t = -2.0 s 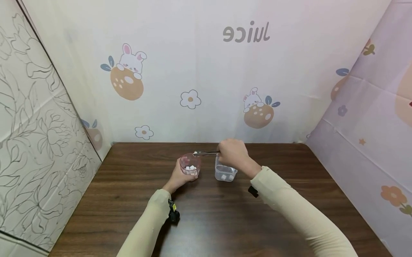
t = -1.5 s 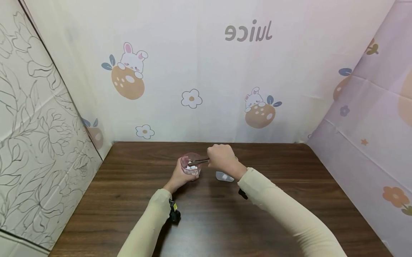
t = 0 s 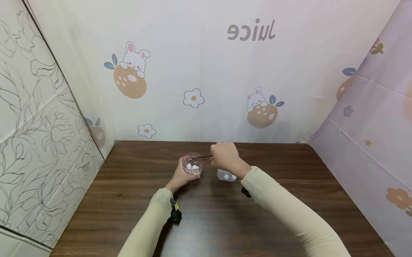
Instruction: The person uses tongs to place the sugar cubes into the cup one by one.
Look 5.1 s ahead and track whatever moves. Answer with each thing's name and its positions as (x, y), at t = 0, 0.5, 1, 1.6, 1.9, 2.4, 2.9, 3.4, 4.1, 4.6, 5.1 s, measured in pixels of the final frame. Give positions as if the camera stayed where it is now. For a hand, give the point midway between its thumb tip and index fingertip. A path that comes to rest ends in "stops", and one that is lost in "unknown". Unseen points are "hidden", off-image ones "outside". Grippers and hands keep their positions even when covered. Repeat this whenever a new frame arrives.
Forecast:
metal tongs: (205, 158) (231, 154) (238, 161) (237, 166) (236, 168) (235, 169) (234, 170) (235, 168) (236, 158) (225, 154) (212, 156)
white sugar cube: (226, 176) (226, 176) (226, 176) (226, 176) (226, 176) hidden hidden hidden (225, 160) (212, 154) (199, 158)
right hand: (222, 160) (251, 156) (259, 161) (254, 165) (250, 165) (247, 167) (246, 169) (250, 165) (253, 159) (246, 156) (231, 157)

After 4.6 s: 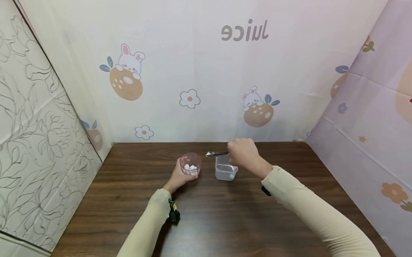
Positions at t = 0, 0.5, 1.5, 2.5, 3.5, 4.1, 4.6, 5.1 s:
metal tongs: (221, 153) (209, 155) (199, 161) (226, 153) (234, 167) (233, 169) (235, 169) (232, 167)
white sugar cube: (209, 154) (195, 158) (190, 164) stops
right hand: (242, 155) (227, 157) (213, 165) (244, 155) (249, 164) (245, 160) stops

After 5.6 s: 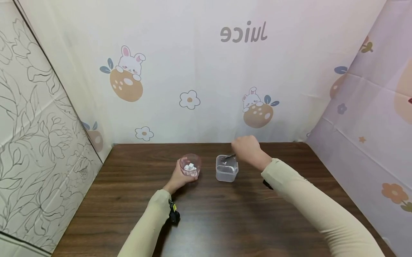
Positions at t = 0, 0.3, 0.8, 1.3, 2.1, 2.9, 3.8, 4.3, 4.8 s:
metal tongs: (230, 157) (230, 152) (216, 153) (202, 158) (199, 162) (214, 162) (228, 187) (229, 193) (230, 194)
white sugar cube: (225, 163) (222, 158) (205, 159) (191, 164) stops
right hand: (246, 155) (247, 151) (235, 153) (220, 159) (215, 164) (229, 165) (243, 189) (243, 193) (244, 195)

